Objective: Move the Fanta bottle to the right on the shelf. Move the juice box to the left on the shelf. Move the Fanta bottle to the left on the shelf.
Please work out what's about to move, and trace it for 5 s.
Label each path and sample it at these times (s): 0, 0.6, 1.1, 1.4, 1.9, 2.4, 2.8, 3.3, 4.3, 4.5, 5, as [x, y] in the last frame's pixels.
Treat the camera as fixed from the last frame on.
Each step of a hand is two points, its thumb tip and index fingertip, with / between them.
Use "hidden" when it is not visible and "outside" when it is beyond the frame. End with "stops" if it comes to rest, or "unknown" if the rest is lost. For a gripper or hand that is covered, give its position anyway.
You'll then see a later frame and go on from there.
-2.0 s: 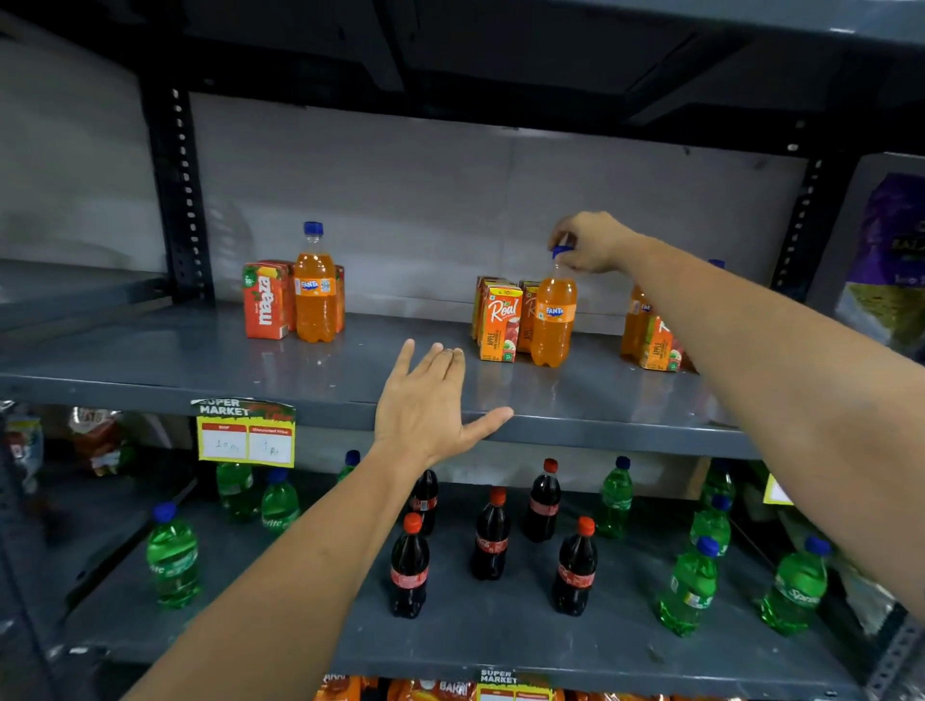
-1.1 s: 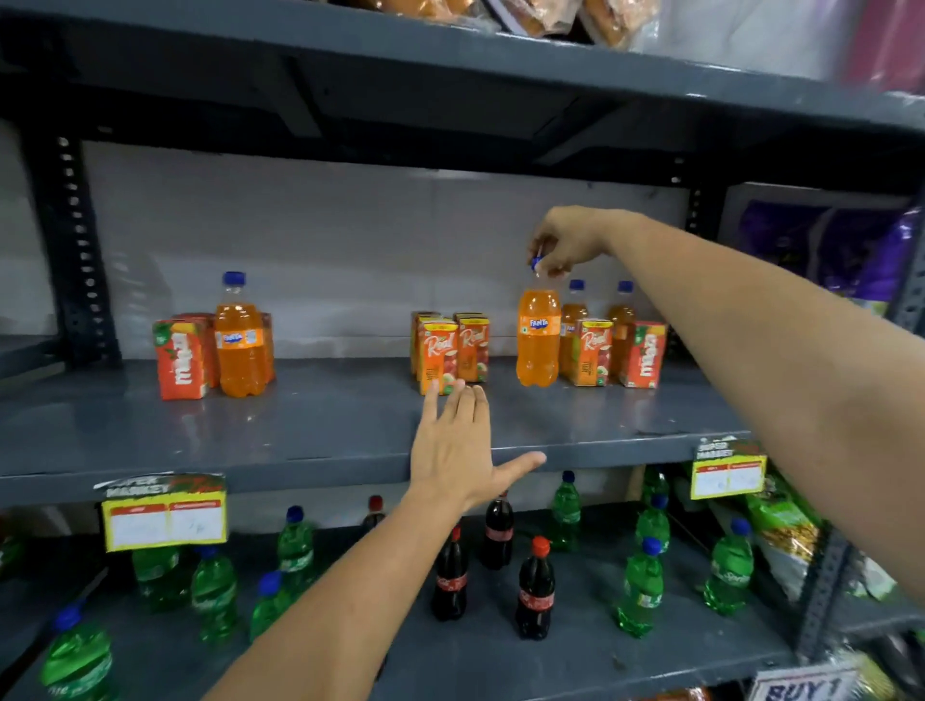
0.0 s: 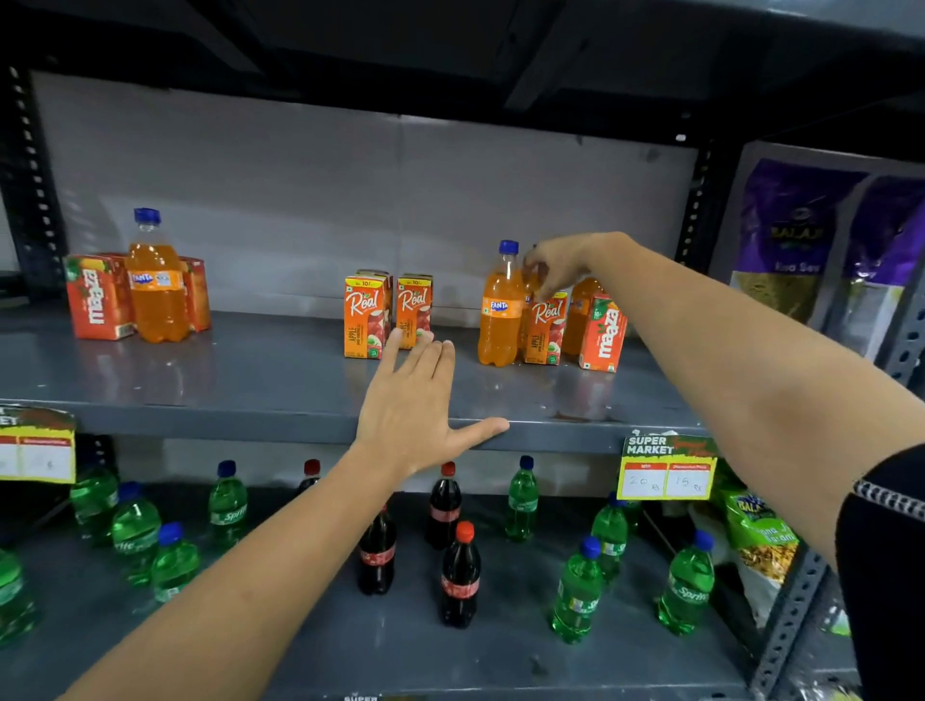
orange Real juice box: [543, 328] [475, 337] [413, 323] stops
red Maaza juice box: [603, 335] [603, 335] [603, 335] [603, 335] [604, 335] [575, 340] [346, 333] [224, 303] stops
orange Fanta bottle: [156, 282] [156, 282] [156, 282] [156, 282] [156, 282] [156, 282] [156, 282] [156, 282] [236, 301] [364, 316] [583, 310]
left hand: [503, 418]/[441, 342] [426, 422]/[365, 349] [419, 423]/[359, 351] [448, 422]/[387, 358] [589, 432]/[521, 360] [469, 430]/[409, 365] [201, 411]/[155, 354] [72, 409]/[94, 336] [103, 411]/[110, 362] [265, 418]/[243, 357] [512, 429]/[455, 382]
right hand: [539, 301]/[524, 279] [478, 298]/[457, 286] [410, 292]/[395, 281] [451, 282]/[441, 268] [602, 296]/[588, 272] [570, 303]/[556, 292] [329, 287]/[319, 277] [211, 269]/[208, 258] [217, 225]/[229, 229] [350, 236]/[354, 240] [583, 239]/[579, 241]

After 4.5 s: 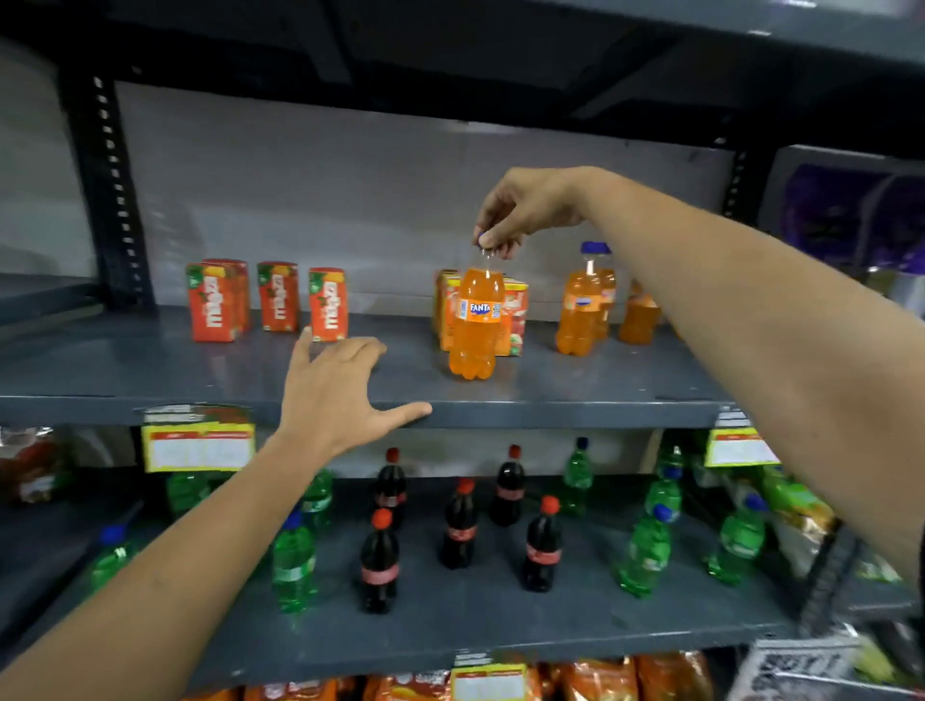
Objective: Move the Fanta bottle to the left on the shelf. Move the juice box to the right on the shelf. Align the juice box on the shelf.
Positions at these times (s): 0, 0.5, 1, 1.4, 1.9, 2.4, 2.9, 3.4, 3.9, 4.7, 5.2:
red Maaza juice box: [328, 304] [328, 304] [328, 304] [328, 304] [328, 304] [282, 299] [270, 305] stops
orange Fanta bottle: [478, 314] [660, 303] [643, 310] stops
left hand: [429, 407]/[382, 354] [633, 409]/[561, 371] [628, 410]/[555, 378] [476, 407]/[411, 373] [236, 407]/[203, 368] [224, 404]/[201, 365] [195, 295]/[167, 289] [222, 315]/[203, 291] [221, 315]/[204, 295] [285, 331]/[248, 291] [456, 329]/[421, 298]
right hand: [484, 243]/[479, 246] [670, 241]/[662, 242] [652, 256]/[649, 254] [558, 231]/[573, 234] [337, 282]/[347, 255] [280, 286]/[288, 265] [260, 301]/[298, 277] [264, 312]/[290, 288] [262, 316]/[288, 290] [355, 334]/[370, 316] [514, 313]/[538, 288]

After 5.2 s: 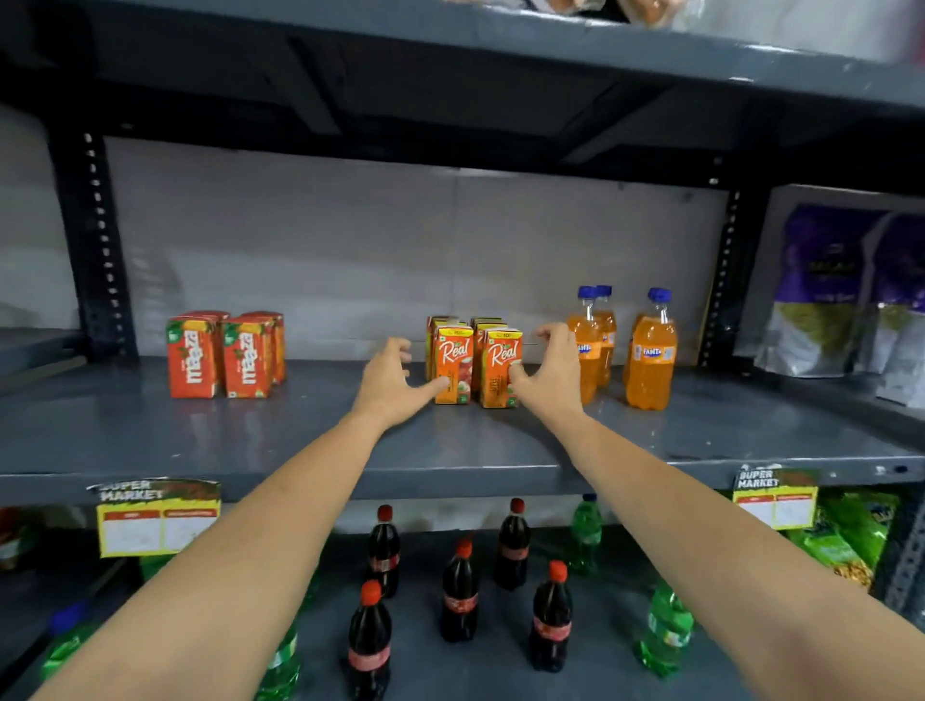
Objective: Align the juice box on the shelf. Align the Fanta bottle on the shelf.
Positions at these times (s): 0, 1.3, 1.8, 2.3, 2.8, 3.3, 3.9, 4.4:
orange Fanta bottle: [585, 348] [585, 348] [585, 348] [585, 348] [585, 348] [594, 347] [618, 347] [617, 346]
left hand: [448, 381]/[411, 347] [457, 371]/[435, 356] [456, 371]/[436, 357] [480, 383]/[456, 376] [616, 386]/[596, 350] [617, 372]/[580, 337] [642, 371]/[599, 337] [641, 371]/[594, 339]
right hand: [509, 363]/[534, 335] [501, 375]/[513, 348] [501, 376]/[516, 350] [520, 383]/[537, 384] [653, 364]/[675, 365] [655, 367]/[676, 347] [665, 364]/[686, 346] [666, 365]/[687, 347]

